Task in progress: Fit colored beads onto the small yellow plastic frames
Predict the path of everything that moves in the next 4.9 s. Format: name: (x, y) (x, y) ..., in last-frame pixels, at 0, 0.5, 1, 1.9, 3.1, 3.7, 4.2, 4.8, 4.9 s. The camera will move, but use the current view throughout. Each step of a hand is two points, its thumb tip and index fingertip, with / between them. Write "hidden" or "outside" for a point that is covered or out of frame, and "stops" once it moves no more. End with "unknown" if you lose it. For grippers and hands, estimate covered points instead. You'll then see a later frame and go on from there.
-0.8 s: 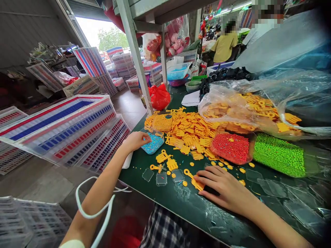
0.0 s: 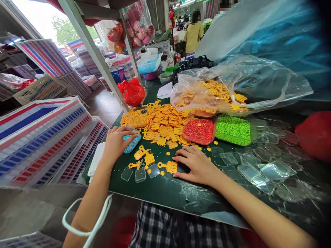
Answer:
left hand: (138, 138)/(137, 138) (170, 162)/(170, 163) (175, 161)/(175, 160) (171, 157)/(172, 159) (141, 124)/(137, 124) (156, 122)/(152, 124) (175, 162)/(172, 162) stops
right hand: (173, 176)/(173, 161) (175, 174)/(177, 165) (175, 174)/(177, 163) (175, 173)/(177, 165) (173, 171)/(177, 164) (175, 174)/(176, 162) (177, 173)/(178, 166) stops

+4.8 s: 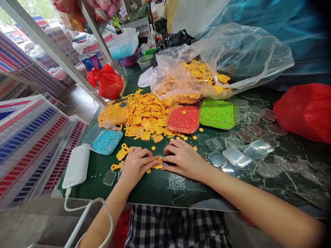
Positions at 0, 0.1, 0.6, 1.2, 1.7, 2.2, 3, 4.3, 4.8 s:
left hand: (158, 161)/(161, 158) (156, 159)/(159, 156) (159, 161)/(162, 158) (120, 110)/(117, 114) (178, 121)/(174, 121) (191, 120)/(187, 116) (172, 147)/(171, 147) (159, 163)/(161, 164) (163, 167)/(162, 166)
right hand: (161, 169)/(164, 162) (161, 169)/(164, 162) (160, 169)/(163, 163) (162, 173)/(167, 164) (164, 171)/(167, 163) (164, 170)/(167, 162) (166, 170)/(170, 165) (163, 167)/(169, 168) (166, 161)/(169, 163)

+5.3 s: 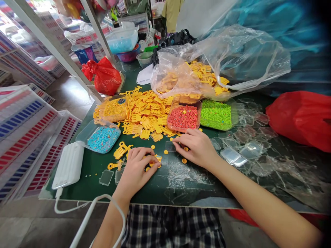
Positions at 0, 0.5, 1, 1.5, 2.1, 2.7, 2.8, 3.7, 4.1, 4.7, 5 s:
left hand: (159, 162)/(157, 164) (156, 160)/(154, 162) (151, 157)/(152, 159) stops
right hand: (174, 143)/(173, 145) (196, 125)/(194, 128) (188, 124)/(187, 126) (188, 126)/(187, 128) (159, 164)/(160, 164) (157, 166)/(159, 164) (158, 162)/(160, 162) (236, 108)/(232, 106) (228, 107)/(227, 104) (224, 109)/(227, 106) (223, 107)/(230, 107)

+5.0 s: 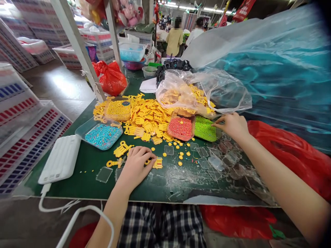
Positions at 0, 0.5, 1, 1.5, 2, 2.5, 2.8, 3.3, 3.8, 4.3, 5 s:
left hand: (155, 159)/(155, 160) (156, 159)/(157, 157) (156, 159)/(157, 158) (156, 160)/(157, 158) (156, 160)/(157, 158) (159, 167)/(158, 168) (160, 167)/(159, 167) (158, 166)/(158, 167) (157, 172)/(155, 172) (158, 170)/(156, 173) (158, 165)/(157, 169)
right hand: (212, 123)/(216, 124) (196, 130)/(197, 135) (159, 166)/(161, 166) (158, 168)/(158, 168) (158, 169)/(157, 167) (161, 167)/(158, 165) (161, 167)/(159, 166) (161, 169)/(159, 167) (161, 169)/(158, 166) (161, 168)/(155, 165) (163, 167)/(160, 165)

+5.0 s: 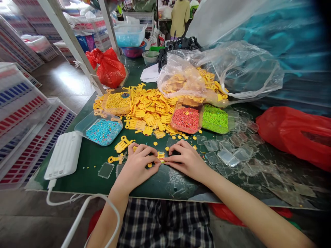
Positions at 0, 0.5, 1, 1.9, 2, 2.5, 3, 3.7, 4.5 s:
small yellow plastic frame: (160, 157) (159, 158) (158, 161) (157, 161) (157, 161) (154, 162) (154, 160) (158, 160) (157, 164)
clear plastic cover: hidden hidden (214, 146) (157, 151) (156, 151) (162, 157) (162, 155) (232, 146) hidden
left hand: (159, 161)/(158, 166) (157, 158)/(156, 161) (152, 158)/(151, 162) (156, 155)/(157, 154) (156, 155)/(157, 151) (163, 161)/(164, 145) (161, 159)/(162, 147) (160, 158)/(163, 148) (162, 164)/(169, 159)
right hand: (165, 163)/(162, 161) (193, 130)/(192, 132) (209, 146)/(212, 142) (159, 157)/(153, 152) (159, 157)/(151, 150) (163, 158)/(156, 160) (160, 162)/(164, 160) (224, 142)/(223, 133) (196, 143)/(193, 140)

